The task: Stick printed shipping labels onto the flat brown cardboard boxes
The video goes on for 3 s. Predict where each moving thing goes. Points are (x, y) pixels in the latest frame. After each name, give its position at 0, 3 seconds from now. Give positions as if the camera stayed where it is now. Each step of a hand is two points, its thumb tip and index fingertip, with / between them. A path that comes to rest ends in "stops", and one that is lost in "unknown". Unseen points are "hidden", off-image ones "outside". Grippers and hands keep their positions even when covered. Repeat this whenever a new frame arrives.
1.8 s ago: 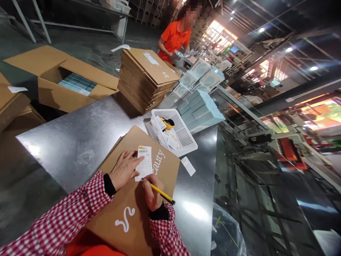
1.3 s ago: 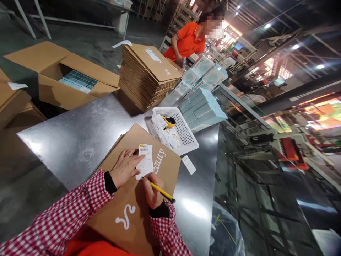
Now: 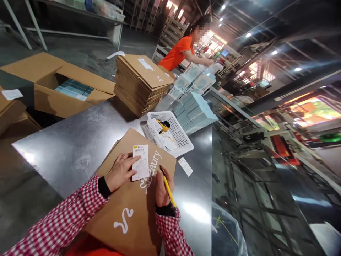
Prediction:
left hand: (134, 168)/(141, 157) (152, 169)/(154, 166)

